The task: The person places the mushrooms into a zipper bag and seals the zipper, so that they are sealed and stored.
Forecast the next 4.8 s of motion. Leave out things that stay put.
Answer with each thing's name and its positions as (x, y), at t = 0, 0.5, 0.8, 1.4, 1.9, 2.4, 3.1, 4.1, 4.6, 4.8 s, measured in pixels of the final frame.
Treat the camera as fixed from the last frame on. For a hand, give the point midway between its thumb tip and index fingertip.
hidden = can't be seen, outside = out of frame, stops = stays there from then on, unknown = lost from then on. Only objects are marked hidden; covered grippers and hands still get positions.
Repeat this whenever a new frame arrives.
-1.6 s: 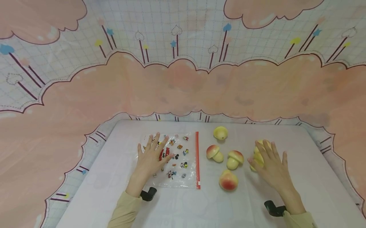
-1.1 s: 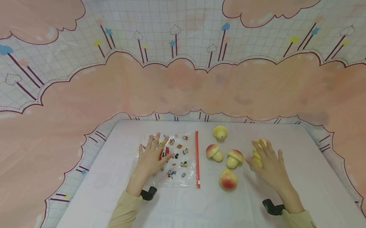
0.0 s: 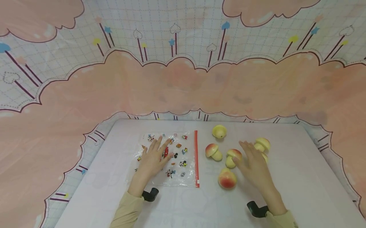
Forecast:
right hand: (232, 150) (223, 152) (217, 154) (206, 156) (197, 159) (192, 162) (192, 164) (195, 166) stops

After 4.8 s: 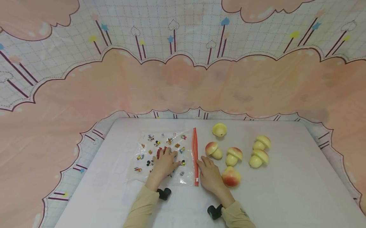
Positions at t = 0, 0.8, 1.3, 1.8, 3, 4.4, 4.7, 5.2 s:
left hand: (175, 157) (180, 158) (178, 158) (174, 158) (175, 155) (175, 155) (175, 149) (170, 145)
right hand: (195, 166) (195, 166) (195, 165) (195, 165) (195, 166) (189, 156) (190, 155) (194, 154)

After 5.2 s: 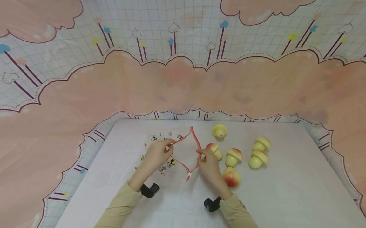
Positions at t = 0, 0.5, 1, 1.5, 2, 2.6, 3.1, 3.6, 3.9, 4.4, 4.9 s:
left hand: (170, 146) (160, 145) (158, 145) (170, 143) (171, 141) (167, 141) (170, 140) (171, 140) stops
right hand: (194, 154) (196, 154) (199, 154) (196, 151) (196, 150) (199, 150) (196, 150) (198, 149) (203, 151) (213, 157) (220, 163)

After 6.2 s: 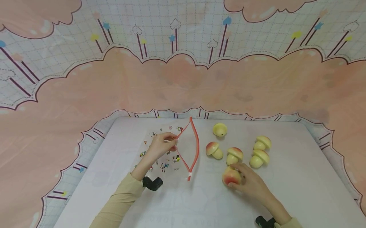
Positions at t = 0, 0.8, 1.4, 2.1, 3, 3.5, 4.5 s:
red-capped yellow toy mushroom: (232, 177) (232, 178) (232, 178) (231, 171) (215, 156) (205, 148) (195, 148)
right hand: (225, 174) (224, 176) (224, 175) (223, 169) (207, 155) (197, 146) (187, 146)

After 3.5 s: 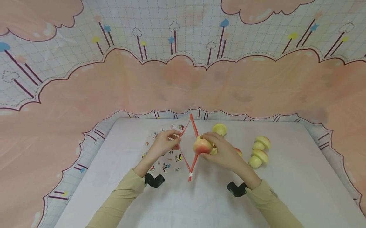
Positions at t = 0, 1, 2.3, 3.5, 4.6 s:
red-capped yellow toy mushroom: (202, 146) (193, 146) (173, 150) stops
right hand: (196, 146) (186, 145) (195, 144) (221, 146) (230, 148)

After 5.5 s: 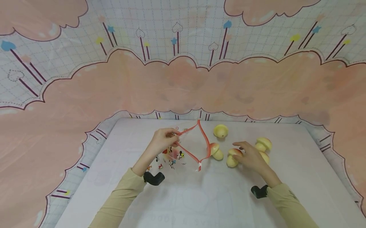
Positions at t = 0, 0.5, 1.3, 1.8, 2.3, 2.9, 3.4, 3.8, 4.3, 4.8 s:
red-capped yellow toy mushroom: (234, 158) (234, 158) (234, 158) (234, 158) (235, 156) (235, 152) (230, 145) (225, 141) (217, 141) (206, 145)
right hand: (229, 150) (228, 151) (228, 151) (228, 151) (229, 150) (230, 146) (225, 141) (219, 138) (210, 137) (199, 141)

